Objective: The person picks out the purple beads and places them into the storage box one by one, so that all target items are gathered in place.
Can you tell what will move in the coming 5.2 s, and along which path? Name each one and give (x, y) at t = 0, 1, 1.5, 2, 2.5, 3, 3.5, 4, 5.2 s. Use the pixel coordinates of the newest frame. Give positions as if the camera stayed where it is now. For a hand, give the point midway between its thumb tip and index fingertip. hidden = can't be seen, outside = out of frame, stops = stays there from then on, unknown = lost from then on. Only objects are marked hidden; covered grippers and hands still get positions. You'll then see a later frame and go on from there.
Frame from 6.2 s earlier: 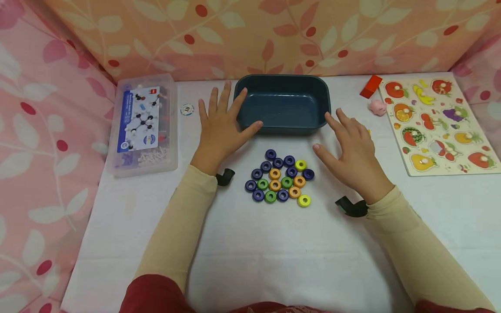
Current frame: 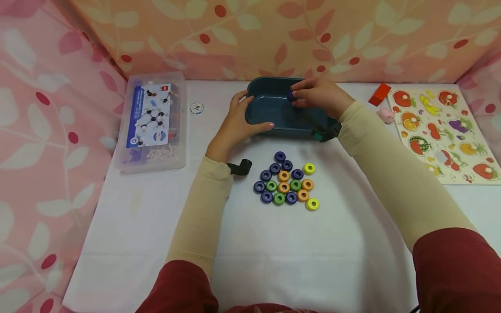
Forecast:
purple ring bead: (297, 174) (297, 174) (297, 173) (298, 162) (297, 158) (307, 118) (306, 108) (308, 104) (308, 104)
right hand: (291, 90) (301, 125) (297, 171) (296, 163) (294, 159) (304, 120) (303, 106) (309, 100) (292, 206)

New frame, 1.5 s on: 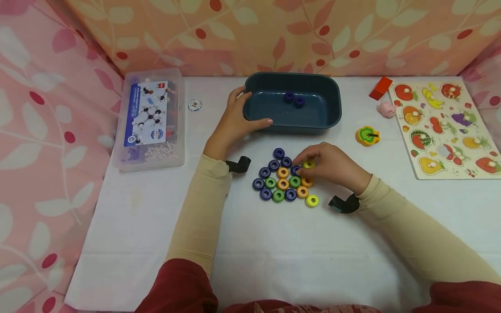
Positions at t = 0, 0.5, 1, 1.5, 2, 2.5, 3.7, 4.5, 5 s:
purple ring bead: (296, 170) (297, 158) (296, 154) (306, 114) (305, 104) (307, 99) stops
purple ring bead: (290, 194) (290, 194) (290, 194) (290, 194) (290, 194) (290, 194) (290, 198) (292, 181) (284, 104)
right hand: (295, 168) (295, 160) (293, 156) (302, 116) (302, 102) (307, 96) (290, 203) (290, 184) (281, 105)

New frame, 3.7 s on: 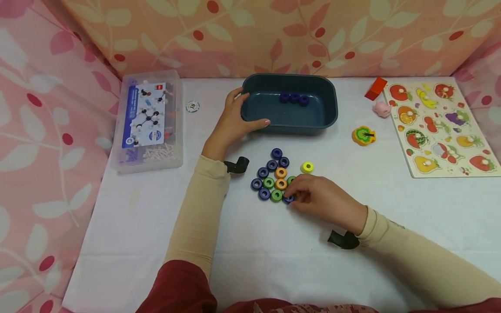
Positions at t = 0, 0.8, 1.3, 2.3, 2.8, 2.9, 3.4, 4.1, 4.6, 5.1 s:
purple ring bead: (288, 197) (289, 180) (281, 105) (255, 115) stops
purple ring bead: (276, 153) (276, 153) (276, 153) (276, 153) (276, 153) (276, 153) (274, 154) (274, 153) (280, 107) (270, 94)
right hand: (288, 202) (288, 184) (278, 105) (281, 112) (280, 151) (277, 151) (271, 153) (272, 153) (278, 106) (267, 92)

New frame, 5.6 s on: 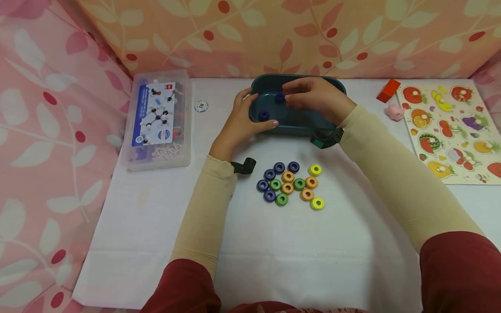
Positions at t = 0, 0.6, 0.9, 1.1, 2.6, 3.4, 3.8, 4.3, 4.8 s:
purple ring bead: (294, 167) (294, 167) (293, 166) (292, 164) (275, 103) stops
purple ring bead: (279, 168) (279, 168) (279, 168) (279, 168) (279, 168) (279, 168) (279, 168) (280, 166) (285, 159)
right hand: (283, 93) (294, 152) (291, 166) (289, 165) (274, 103) (284, 120) (281, 157) (274, 168) (280, 163)

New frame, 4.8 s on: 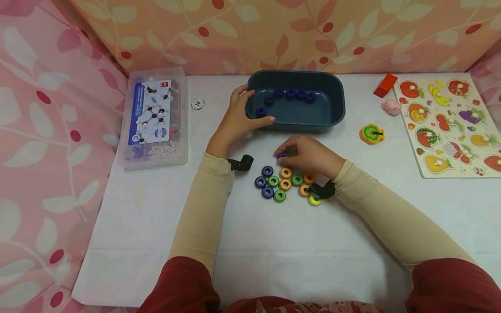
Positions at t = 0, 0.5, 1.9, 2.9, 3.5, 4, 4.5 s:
purple ring bead: (282, 156) (288, 160) (276, 113) stops
purple ring bead: (267, 171) (267, 171) (267, 171) (266, 171) (274, 160) (278, 154) (290, 98)
right hand: (277, 160) (283, 162) (282, 92) (262, 172) (269, 163) (273, 153) (288, 94)

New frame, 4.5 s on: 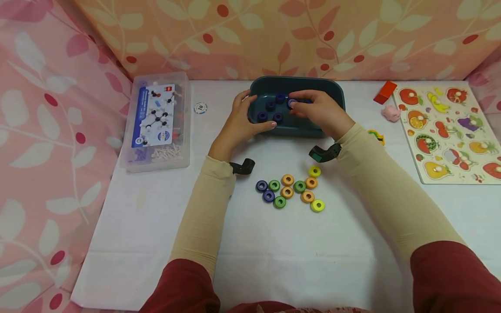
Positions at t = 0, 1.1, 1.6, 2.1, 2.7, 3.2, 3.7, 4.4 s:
purple ring bead: (261, 186) (261, 186) (262, 186) (263, 181) (292, 129) (301, 107) (299, 111) (299, 111)
right hand: (289, 99) (278, 136) (256, 191) (257, 184) (285, 133) (298, 106) (298, 102) (264, 190)

